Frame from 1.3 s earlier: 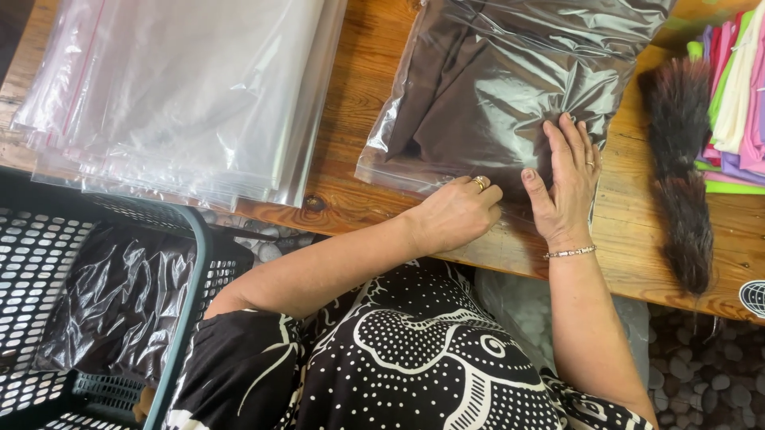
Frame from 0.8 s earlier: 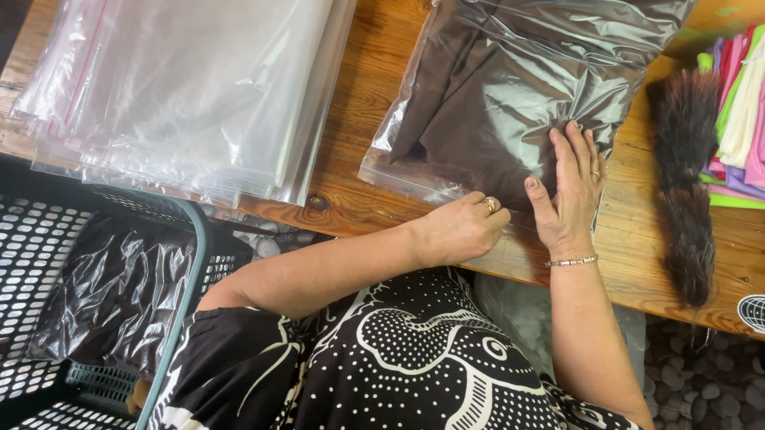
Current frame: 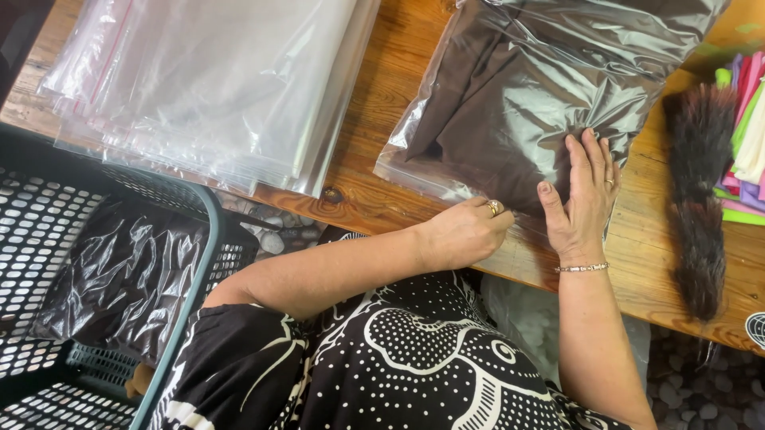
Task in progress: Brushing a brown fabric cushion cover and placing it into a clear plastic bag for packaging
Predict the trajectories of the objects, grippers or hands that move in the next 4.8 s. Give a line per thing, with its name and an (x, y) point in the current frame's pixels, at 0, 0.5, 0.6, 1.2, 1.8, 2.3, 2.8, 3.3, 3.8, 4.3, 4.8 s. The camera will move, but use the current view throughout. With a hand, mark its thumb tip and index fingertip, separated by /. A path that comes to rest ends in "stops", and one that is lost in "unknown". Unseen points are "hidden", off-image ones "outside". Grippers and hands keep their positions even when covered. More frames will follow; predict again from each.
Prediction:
brown cushion cover in clear plastic bag: (540, 102) (546, 99) (547, 99) (542, 100) (553, 75) (561, 78) (563, 79) (570, 81) (565, 87) (563, 91) (554, 84)
left hand: (497, 227)/(496, 232) (470, 209)/(474, 219) (469, 215)/(473, 219) (471, 218)/(469, 225) (471, 218)/(469, 225) (478, 218)/(474, 218) (503, 221)/(498, 210) (570, 36)/outside (559, 42)/outside (560, 44)/outside (566, 49)/outside
right hand: (539, 184)/(569, 139) (549, 184)/(570, 137) (549, 184)/(570, 138) (539, 160)/(581, 112) (470, 136)/(508, 74) (465, 142)/(499, 80) (468, 141)/(503, 78) (473, 138)/(507, 81) (479, 133)/(507, 85) (503, 134)/(536, 90) (592, 48)/(631, 16)

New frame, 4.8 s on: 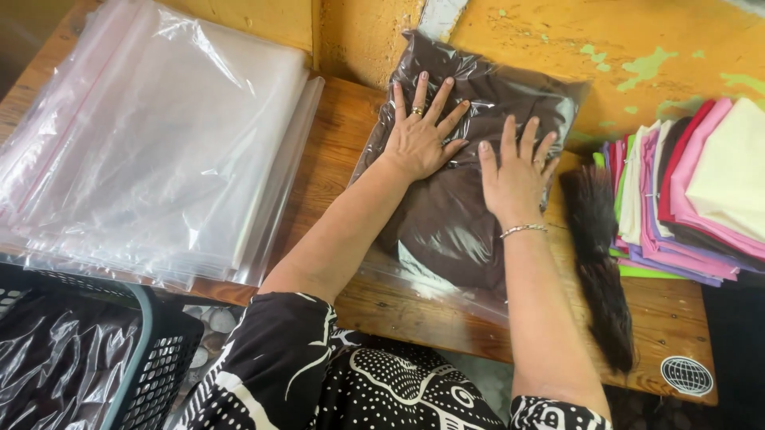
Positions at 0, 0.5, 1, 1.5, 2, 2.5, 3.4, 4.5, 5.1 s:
brown cushion cover in clear plastic bag: (464, 167) (461, 170) (461, 171) (463, 168) (459, 172) (464, 186) (461, 188) (411, 206) (454, 251)
left hand: (468, 141)/(469, 100) (467, 141)/(466, 102) (468, 134)/(464, 93) (489, 193)/(487, 156) (452, 242)/(449, 188) (453, 243)/(451, 190) (450, 240)/(451, 187) (353, 269)/(347, 287) (340, 207)/(338, 215)
right hand: (485, 142)/(513, 117) (473, 152)/(501, 127) (473, 154)/(499, 130) (473, 158)/(501, 128) (474, 151)/(503, 125) (505, 155)/(532, 135) (457, 294)/(456, 294) (514, 248)/(502, 197) (470, 382)/(506, 358)

